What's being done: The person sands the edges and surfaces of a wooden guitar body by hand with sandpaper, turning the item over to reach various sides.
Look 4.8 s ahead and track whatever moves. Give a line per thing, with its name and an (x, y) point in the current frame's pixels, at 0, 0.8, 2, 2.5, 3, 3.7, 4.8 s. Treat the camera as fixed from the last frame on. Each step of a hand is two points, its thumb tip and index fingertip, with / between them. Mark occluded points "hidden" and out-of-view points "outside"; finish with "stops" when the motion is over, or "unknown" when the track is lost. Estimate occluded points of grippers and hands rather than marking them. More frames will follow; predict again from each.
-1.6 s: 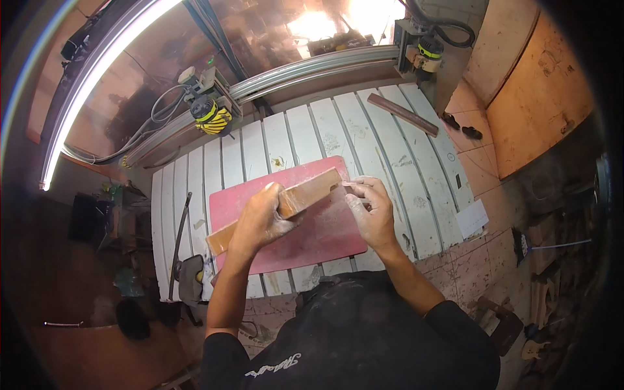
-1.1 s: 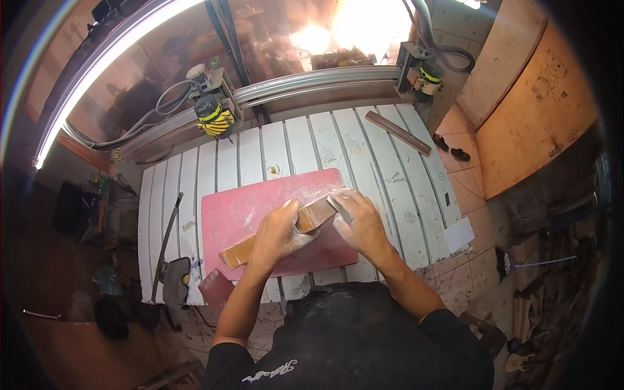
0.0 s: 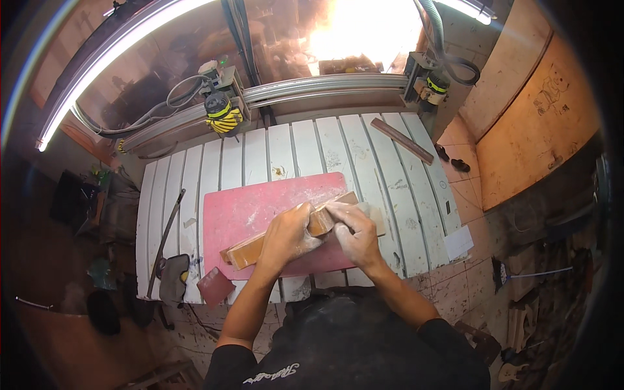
small folded sandpaper piece: (330, 206) (325, 206) (343, 201) (340, 205) (330, 209) (330, 204) (323, 205)
right hand: (343, 226)/(329, 208) (345, 223)/(331, 206) (354, 218)/(341, 198) (350, 224)/(341, 203) (344, 224)/(333, 203) (342, 224)/(330, 204) (338, 226)/(327, 204)

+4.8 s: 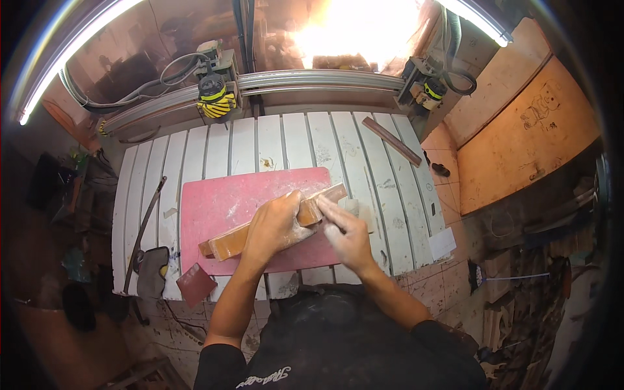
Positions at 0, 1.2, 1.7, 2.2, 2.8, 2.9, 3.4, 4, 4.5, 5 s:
wooden guitar body: (278, 221) (278, 222) (276, 220) (276, 215) (271, 210) (269, 211) (266, 209) (266, 205) (269, 208) (267, 212)
small folded sandpaper piece: (321, 200) (340, 193) (335, 192) (333, 187) (324, 183) (316, 183) (315, 178) (339, 170) (338, 178) (325, 182)
left hand: (314, 224)/(295, 210) (312, 223)/(294, 210) (311, 219)/(292, 205) (311, 211)/(291, 197) (306, 208)/(289, 190) (305, 207)/(288, 189) (299, 198)/(285, 178) (296, 198)/(284, 176) (301, 204)/(286, 187) (304, 210)/(288, 192)
right hand: (335, 222)/(325, 199) (347, 217)/(340, 194) (340, 217)/(332, 194) (333, 212)/(328, 188) (321, 215)/(323, 178) (315, 217)/(317, 180) (312, 213)/(319, 173) (340, 198)/(337, 170) (340, 208)/(338, 175) (332, 209)/(334, 176)

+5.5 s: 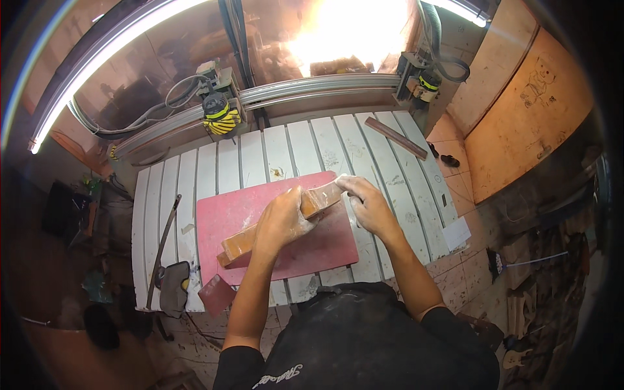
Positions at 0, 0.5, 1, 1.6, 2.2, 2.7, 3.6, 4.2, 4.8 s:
small folded sandpaper piece: (341, 181) (342, 186) (340, 186) (327, 193) (340, 182) (339, 182) (328, 189) (337, 179) (338, 172)
left hand: (313, 217)/(298, 204) (316, 215)/(298, 201) (314, 211)/(296, 195) (308, 209)/(296, 190) stops
right hand: (351, 200)/(342, 183) (347, 207)/(335, 193) (348, 205)/(335, 190) (344, 207)/(330, 193) (348, 200)/(334, 185) (345, 199)/(333, 182) (343, 204)/(329, 188) (347, 195)/(338, 175) (343, 190)/(334, 171)

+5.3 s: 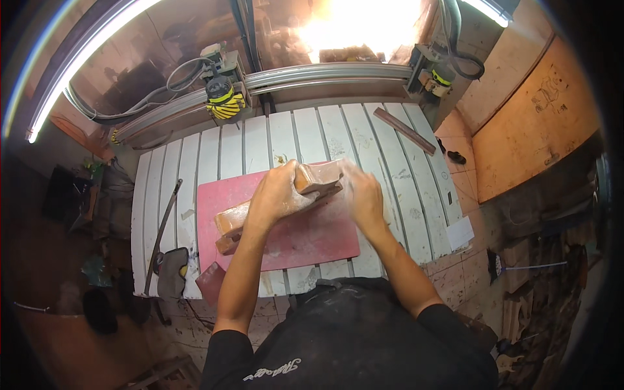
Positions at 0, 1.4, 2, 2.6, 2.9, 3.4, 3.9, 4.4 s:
small folded sandpaper piece: (344, 168) (339, 168) (314, 171) (303, 176) (312, 185) (309, 181) (314, 186) (315, 190)
left hand: (315, 194)/(297, 178) (311, 198)/(295, 180) (311, 201)/(295, 185) (311, 199)/(294, 184) (310, 200)/(293, 186) (309, 206)/(294, 191) stops
right hand: (351, 181)/(343, 161) (336, 193)/(328, 165) (325, 208)/(313, 174) (323, 208)/(307, 173) (323, 213)/(305, 179) (330, 213)/(315, 180) (329, 219)/(314, 184) (327, 220)/(312, 185)

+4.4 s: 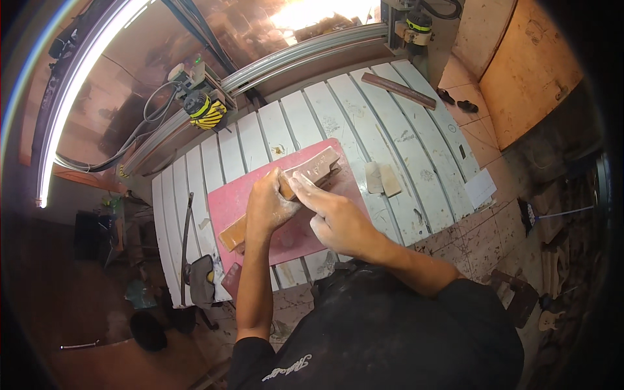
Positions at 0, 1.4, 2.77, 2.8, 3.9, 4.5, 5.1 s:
wooden guitar body: (279, 198) (282, 201) (281, 194) (278, 194) (284, 206) (277, 213) (248, 215)
small folded sandpaper piece: (298, 177) (307, 166) (353, 145) (355, 139) (377, 196) (367, 205) (333, 210)
left hand: (302, 195)/(285, 186) (305, 197)/(288, 186) (306, 190)/(286, 179) (304, 189)/(285, 177) (315, 201)/(302, 174) (305, 209)/(296, 181) (266, 237)/(272, 204)
right hand: (319, 205)/(294, 173) (324, 200)/(299, 169) (352, 174)/(337, 148) (358, 168)/(344, 142) (380, 199)/(372, 193) (368, 198)/(362, 195) (325, 216)/(321, 204)

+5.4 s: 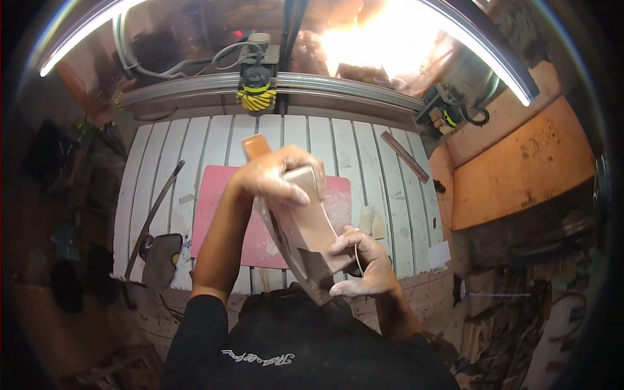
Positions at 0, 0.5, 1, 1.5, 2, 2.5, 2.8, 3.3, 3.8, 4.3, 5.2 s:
wooden guitar body: (297, 224) (279, 214) (272, 202) (279, 186) (253, 156) (262, 170) (265, 168) (266, 166) (279, 175) (285, 188) (286, 209)
small folded sandpaper piece: (358, 258) (322, 236) (309, 215) (390, 184) (348, 185) (337, 223) (333, 223) hidden hidden hidden (344, 231)
left hand: (299, 209)/(313, 191) (286, 122)/(312, 137) (290, 268)/(263, 148) (263, 218)/(284, 148) (248, 127)/(233, 108) (242, 117)/(234, 120) (247, 120)/(239, 119) (248, 116)/(242, 115) (278, 174)/(260, 135) (312, 185)/(310, 179) (336, 225)/(335, 211)
right hand: (328, 291)/(331, 251) (273, 258)/(296, 212) (263, 241)/(291, 184) (392, 179)/(374, 151) (328, 189)/(333, 167) (334, 219)/(323, 210) (324, 225)/(317, 214) (316, 230)/(318, 201) (338, 212)/(334, 198) (313, 206)/(301, 208) (345, 224)/(345, 226)

